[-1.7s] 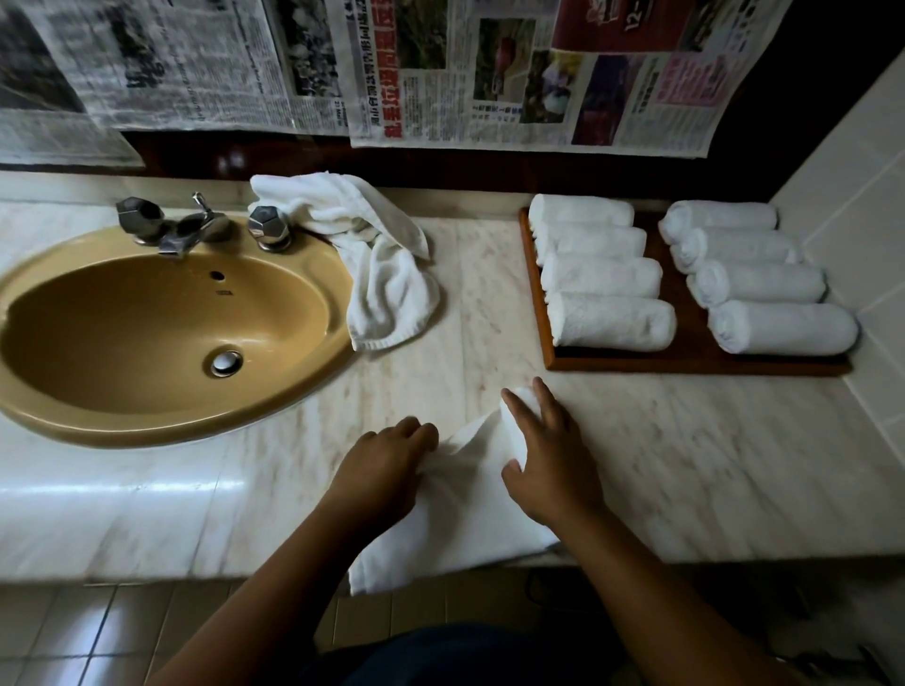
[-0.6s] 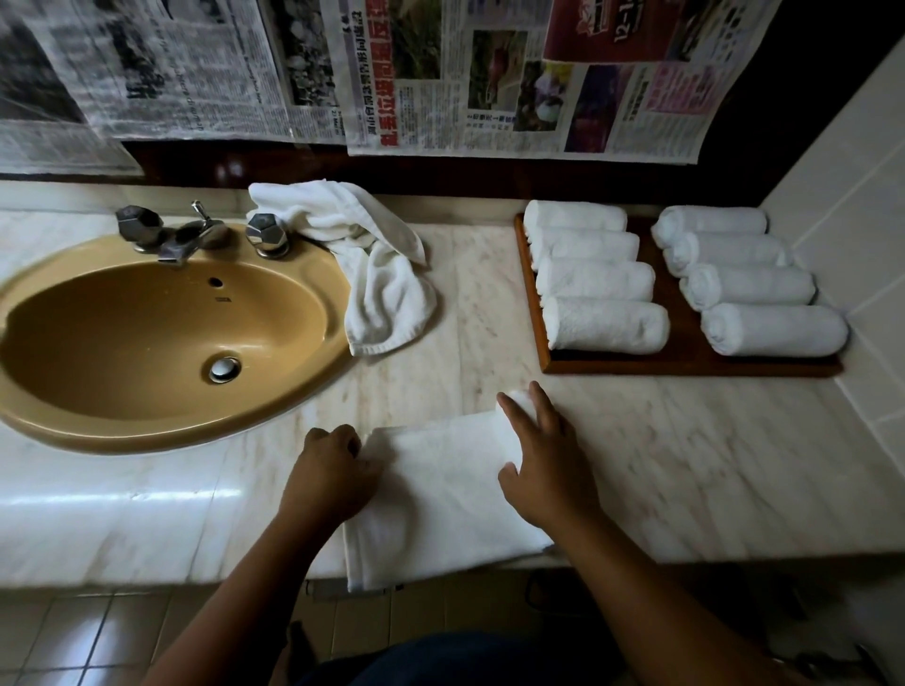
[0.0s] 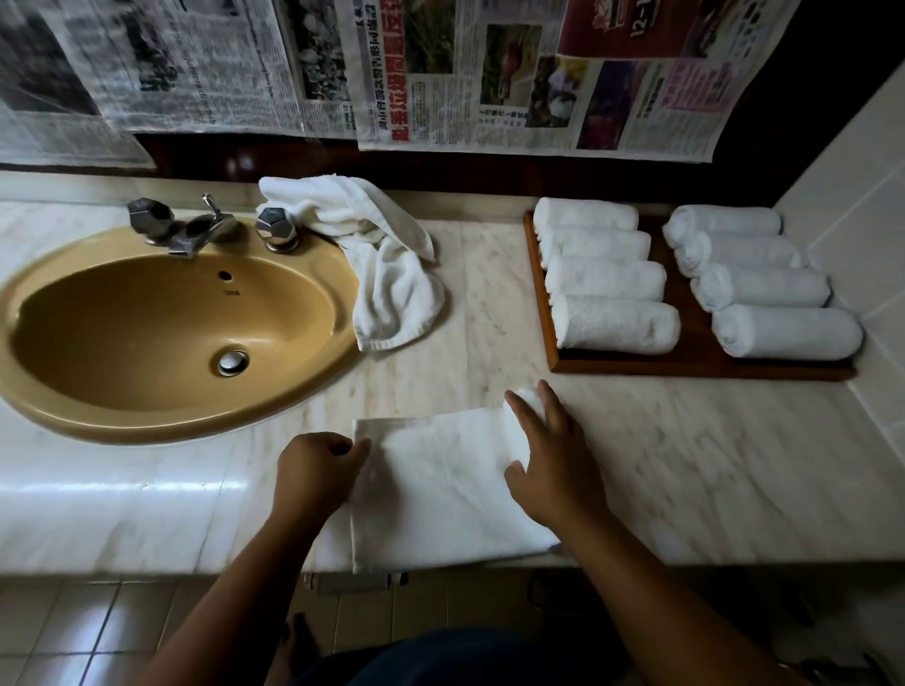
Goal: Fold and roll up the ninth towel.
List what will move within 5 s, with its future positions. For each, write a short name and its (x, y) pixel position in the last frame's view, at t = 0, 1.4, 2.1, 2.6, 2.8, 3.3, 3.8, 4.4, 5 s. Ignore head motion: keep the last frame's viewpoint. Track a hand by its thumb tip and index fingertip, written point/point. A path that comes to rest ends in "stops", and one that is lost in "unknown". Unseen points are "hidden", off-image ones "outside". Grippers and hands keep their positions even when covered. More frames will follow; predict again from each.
white hand towel: (452, 488) (466, 476) (481, 457) (497, 444) (490, 451) (478, 447) (484, 433) (482, 447) (477, 471)
left hand: (366, 438)/(359, 472) (435, 465)/(410, 410) (458, 448)/(448, 431) (482, 497)/(468, 444) (473, 523)/(452, 459) (463, 525)/(442, 468) (466, 474)/(456, 439) (471, 490)/(456, 445) (464, 516)/(455, 430)
right hand: (514, 460)/(512, 392) (509, 449)/(526, 388) (533, 510)/(519, 437) (484, 514)/(512, 455) (483, 522)/(512, 473) (513, 457)/(521, 481) (515, 425)/(522, 459) (512, 439)/(518, 467) (481, 519)/(495, 460)

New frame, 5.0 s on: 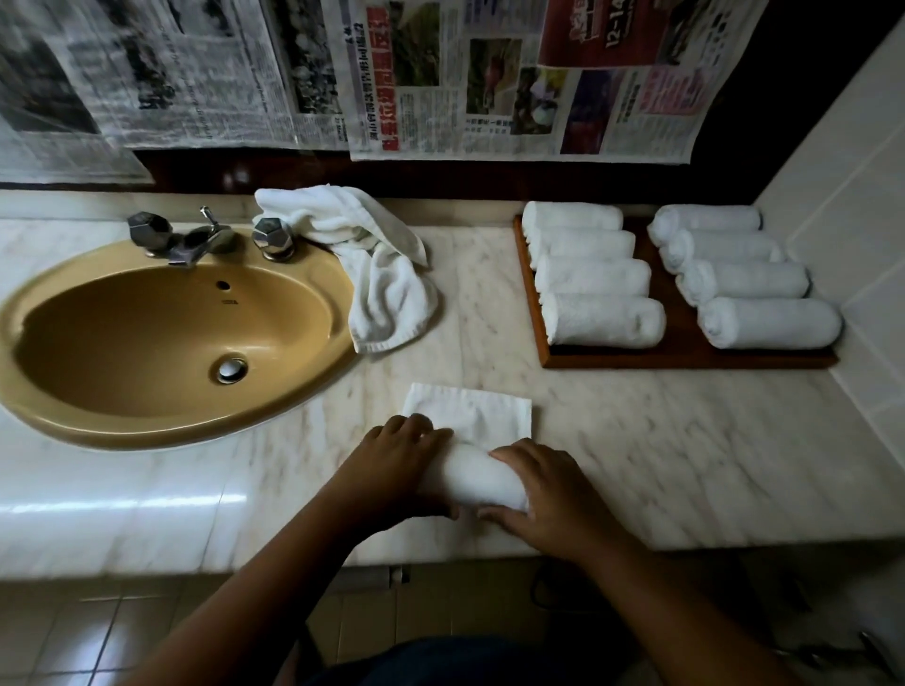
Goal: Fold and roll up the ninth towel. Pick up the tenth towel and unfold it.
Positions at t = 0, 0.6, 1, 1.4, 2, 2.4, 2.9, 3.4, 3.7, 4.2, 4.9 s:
white hand towel: (472, 464) (457, 442) (457, 440) (448, 436) (490, 328) (662, 230) (642, 232) stops
white hand towel: (368, 256) (368, 256) (368, 256) (368, 256) (368, 256) (368, 256) (368, 256) (368, 256) (370, 260) (385, 294) (430, 337)
left hand: (460, 506)/(450, 425) (418, 458)/(393, 430) (411, 436)/(418, 444) (424, 403)/(440, 425) (487, 281)/(494, 292) (522, 310)/(524, 296) (515, 307)/(520, 285) (414, 350)/(395, 321) (388, 388)/(388, 366) (380, 414)/(373, 418) (430, 501)/(419, 500)
right hand: (478, 509)/(490, 453) (488, 454)/(488, 441) (461, 509)/(480, 438) (459, 454)/(470, 430) (518, 348)/(499, 354) (670, 242)/(691, 242) (635, 246)/(662, 245) (507, 346)/(506, 314) (454, 420)/(448, 400) (466, 442)/(463, 421) (471, 471)/(463, 447)

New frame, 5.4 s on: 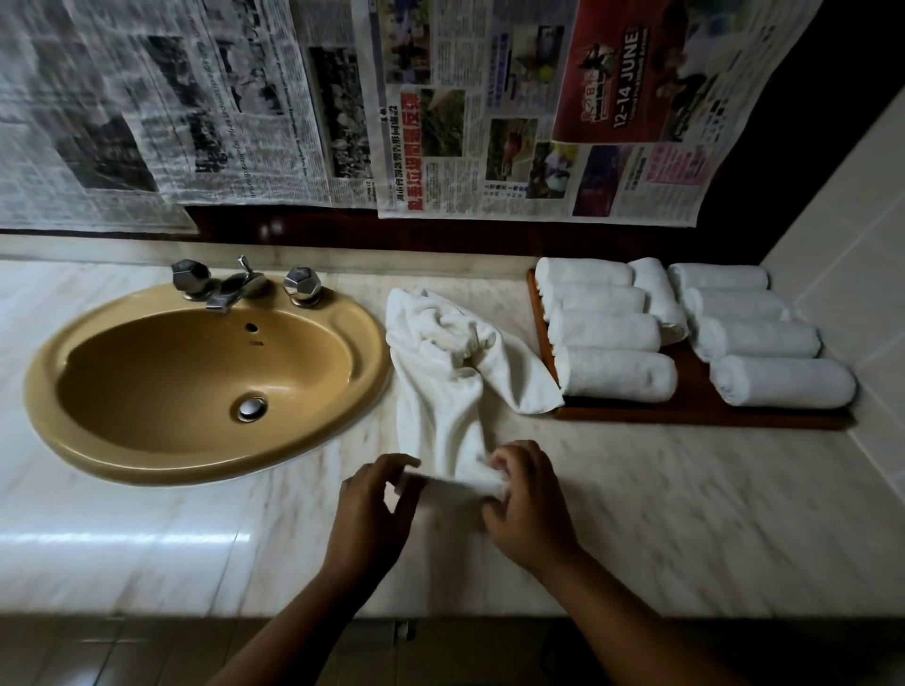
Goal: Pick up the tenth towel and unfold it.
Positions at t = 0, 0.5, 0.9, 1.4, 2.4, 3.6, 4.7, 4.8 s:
white hand towel: (452, 376) (455, 378) (558, 126) outside outside outside (506, 48) (498, 87)
left hand: (419, 484)/(420, 469) (468, 376)/(452, 378) outside unknown
right hand: (492, 497)/(490, 468) (486, 327)/(485, 316) outside outside unknown

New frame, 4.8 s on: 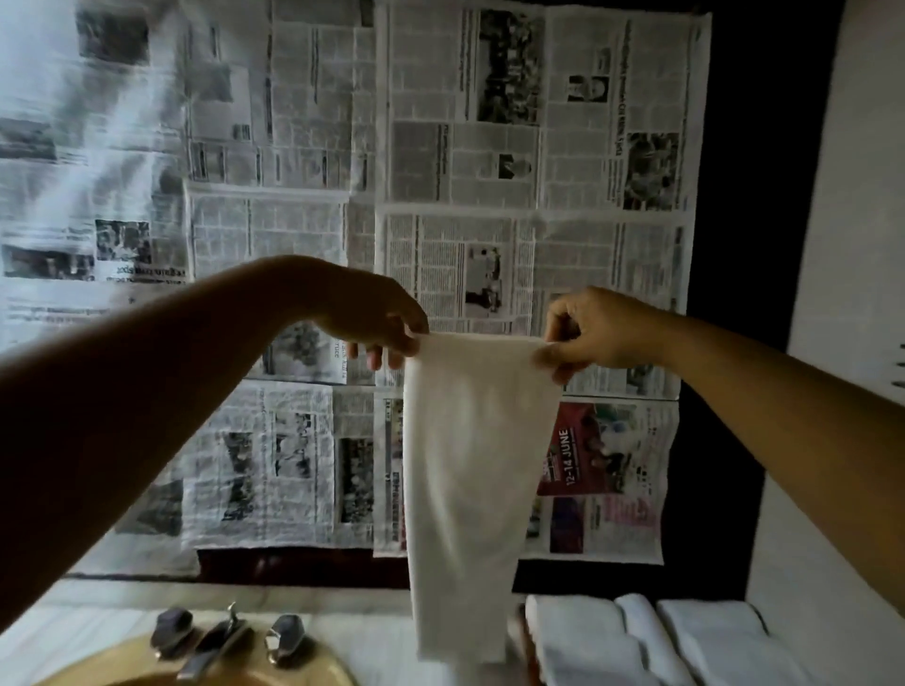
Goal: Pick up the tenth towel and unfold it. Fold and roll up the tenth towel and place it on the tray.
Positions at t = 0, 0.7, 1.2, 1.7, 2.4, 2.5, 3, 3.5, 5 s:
white hand towel: (471, 495) (462, 622) outside outside outside outside outside outside outside
left hand: (415, 348)/(425, 353) (401, 556)/(407, 537) outside outside outside outside outside outside outside
right hand: (533, 362)/(552, 350) (550, 548)/(558, 556) outside outside outside outside outside outside outside

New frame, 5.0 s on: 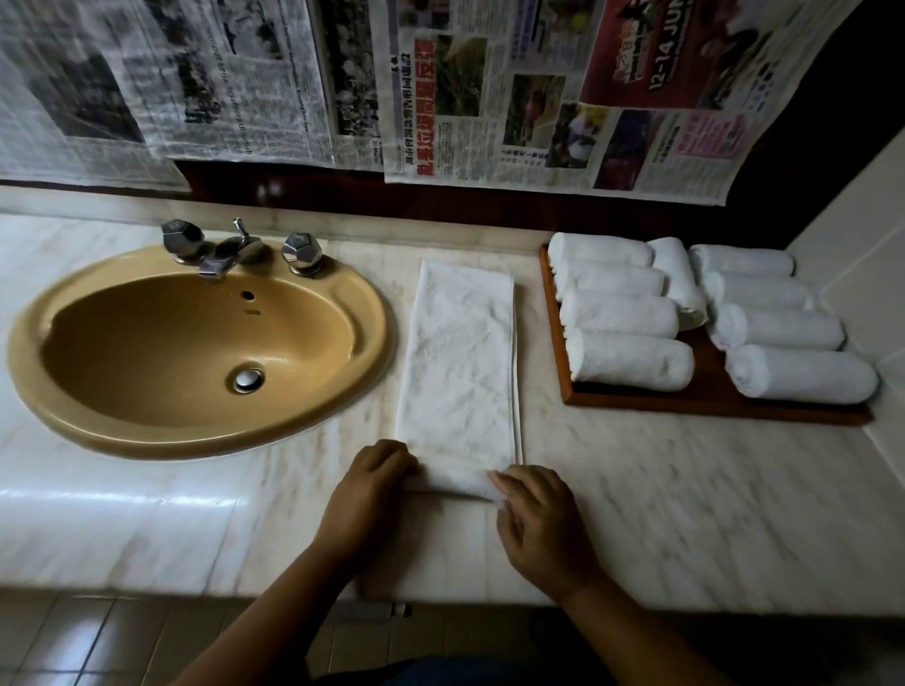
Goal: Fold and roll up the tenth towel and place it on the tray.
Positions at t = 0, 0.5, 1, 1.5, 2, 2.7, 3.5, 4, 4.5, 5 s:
white hand towel: (462, 382) (460, 379) (462, 381) (463, 377) (461, 395) (458, 400) (462, 415) stops
left hand: (406, 486)/(418, 471) (396, 484)/(413, 446) (415, 430)/(395, 434) (419, 492)/(428, 452) (421, 483)/(425, 455) (418, 502)/(414, 460) (416, 469)/(419, 459) (425, 503)/(416, 464) (431, 456)/(424, 449) (441, 474)/(432, 452)
right hand: (502, 503)/(495, 473) (498, 471)/(497, 455) (493, 475)/(481, 461) (482, 465)/(479, 444) (486, 454)/(489, 460) (481, 477)/(487, 461) (478, 467)/(485, 473) (474, 488)/(486, 468) (471, 487)/(481, 447) (480, 448)/(483, 456)

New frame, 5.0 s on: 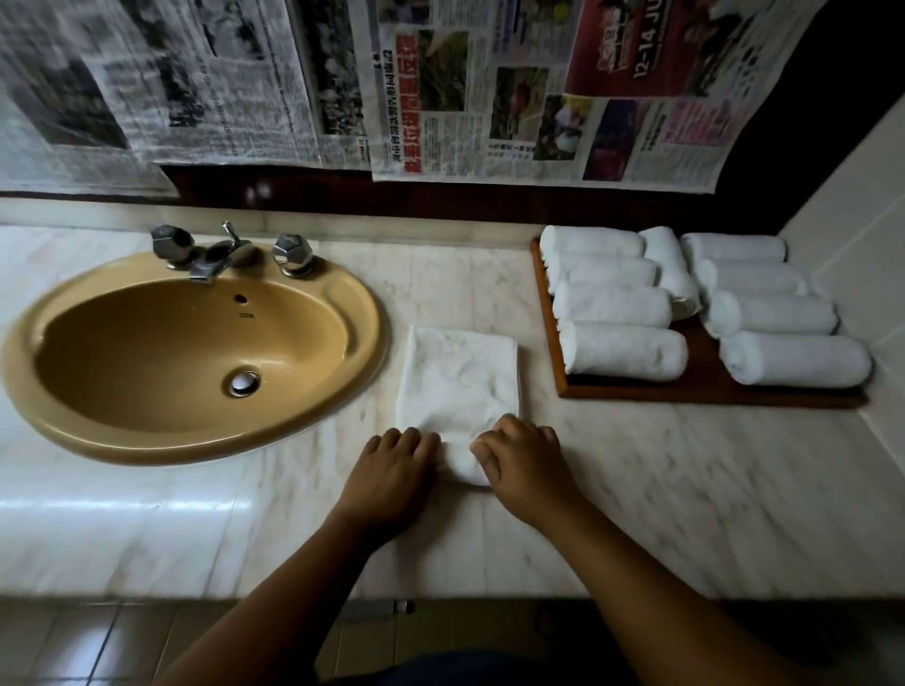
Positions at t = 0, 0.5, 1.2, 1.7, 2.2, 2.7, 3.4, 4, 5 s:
white hand towel: (460, 410) (459, 420) (455, 433) (440, 455) (438, 461) (423, 476) (466, 410) (454, 403) (444, 422)
left hand: (437, 470)/(428, 448) (443, 468)/(426, 451) (431, 471)/(422, 454) (409, 487)/(375, 449) (435, 473)/(392, 434) (420, 494)/(421, 467) (438, 472)/(418, 478) (458, 462)/(434, 480) (413, 500)/(393, 522)
right hand: (475, 444)/(479, 451) (466, 475)/(475, 448) (459, 493)/(471, 450) (444, 536)/(432, 486) (454, 440)/(467, 425) (433, 450)/(465, 450) (490, 298)/(511, 247) (465, 476)/(466, 470) (441, 577)/(456, 511)

